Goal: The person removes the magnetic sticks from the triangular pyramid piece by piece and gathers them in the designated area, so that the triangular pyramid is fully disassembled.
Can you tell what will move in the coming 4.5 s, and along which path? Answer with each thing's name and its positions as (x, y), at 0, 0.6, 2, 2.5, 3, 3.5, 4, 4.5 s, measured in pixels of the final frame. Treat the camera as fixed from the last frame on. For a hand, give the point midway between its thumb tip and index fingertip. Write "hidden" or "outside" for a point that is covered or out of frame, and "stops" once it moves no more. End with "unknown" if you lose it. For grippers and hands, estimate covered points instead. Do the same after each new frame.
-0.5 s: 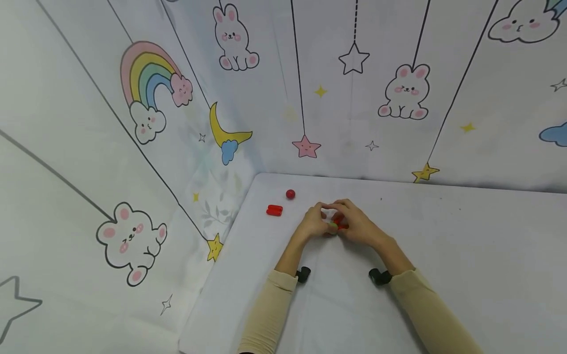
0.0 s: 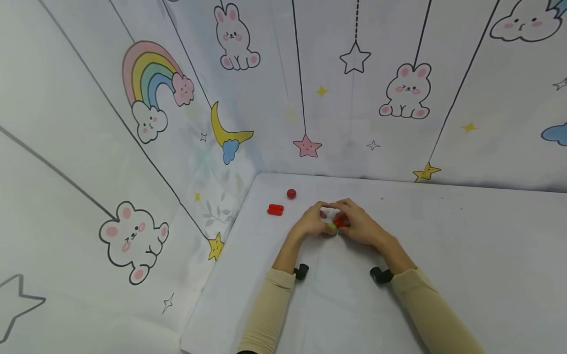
green magnetic ball: (332, 227) (330, 229) (278, 214) (279, 209) (281, 200) (279, 193) stops
left hand: (334, 218) (334, 220) (278, 207) (279, 201) (280, 193) (279, 188) stops
right hand: (335, 218) (334, 220) (337, 220) (342, 216) (344, 216) stops

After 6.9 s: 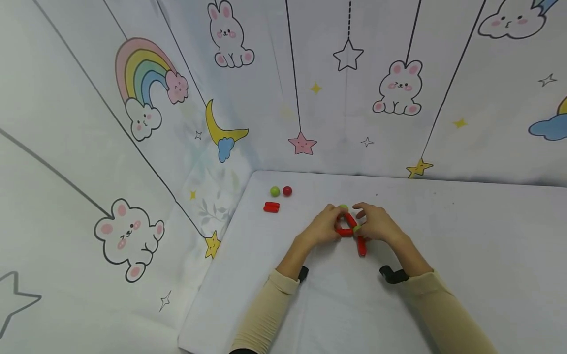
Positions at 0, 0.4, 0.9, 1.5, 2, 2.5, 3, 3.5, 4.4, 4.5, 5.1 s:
red magnetic stick: (346, 232) (346, 232) (345, 230) (334, 227) (317, 221) (296, 215) (272, 212) stops
red magnetic stick: (361, 246) (362, 247) (360, 246) (361, 245) (359, 245) (357, 244) (349, 237) stops
left hand: (346, 226) (345, 224) (341, 220) (329, 217) (312, 213) (291, 208) (265, 205) (259, 207) stops

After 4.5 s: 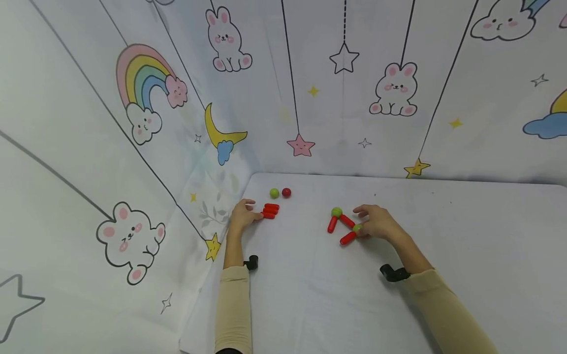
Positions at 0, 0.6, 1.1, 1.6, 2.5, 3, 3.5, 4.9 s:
red magnetic stick: (348, 238) (348, 238) (347, 238) (345, 238) (338, 237) (333, 237) (334, 235) (310, 227)
green magnetic ball: (358, 229) (358, 229) (357, 229) (356, 229) (351, 231) (346, 233) stops
left hand: (259, 210) (259, 206) (271, 198) (293, 202) (321, 214) (329, 221) (332, 225) (306, 217)
right hand: (358, 223) (358, 223) (358, 222) (356, 223) (351, 224) (347, 225) stops

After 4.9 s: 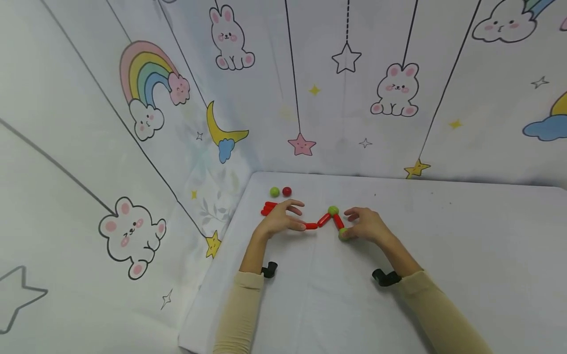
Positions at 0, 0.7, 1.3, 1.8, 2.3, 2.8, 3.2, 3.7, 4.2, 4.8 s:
red magnetic stick: (310, 226) (285, 221) (270, 221) stops
left hand: (306, 216) (280, 212) (263, 211) (262, 210) (261, 210) (260, 211) (260, 211) (265, 204) (281, 202) (303, 210)
right hand: (345, 225) (345, 225) (345, 225) (345, 225) (345, 225) (345, 225) (344, 226) (342, 219) (338, 210) (335, 205)

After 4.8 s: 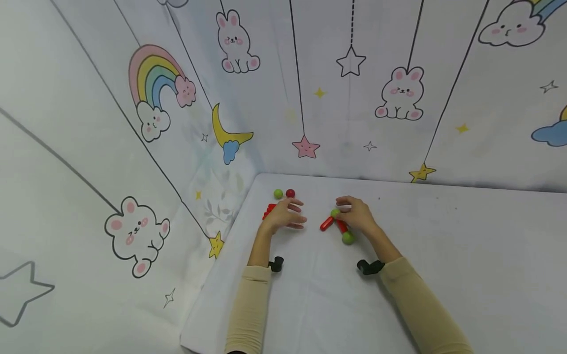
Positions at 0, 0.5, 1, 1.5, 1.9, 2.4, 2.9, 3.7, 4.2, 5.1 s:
red magnetic stick: (327, 224) (326, 225) (327, 223) (325, 222) (326, 223) (325, 221) (312, 217) (299, 214) (291, 215) (271, 219)
left hand: (306, 212) (320, 216) (327, 218) (323, 217) (323, 217) (322, 219) (308, 215) (292, 206) (285, 205) (264, 208)

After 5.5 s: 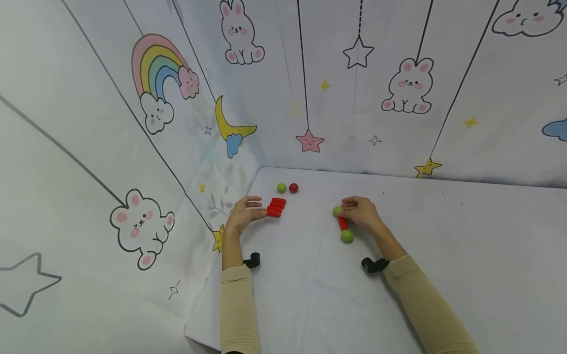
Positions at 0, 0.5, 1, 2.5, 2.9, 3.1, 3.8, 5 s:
green magnetic ball: (338, 210) (337, 210) (338, 211) (343, 212) (341, 212) (337, 214) (325, 224) (327, 223)
left hand: (265, 206) (265, 210) (265, 211) (289, 197) (304, 198) (309, 199) (324, 211) (329, 215)
right hand: (343, 208) (343, 208) (343, 208) (348, 210) (346, 212) (344, 212) (339, 213) (332, 212)

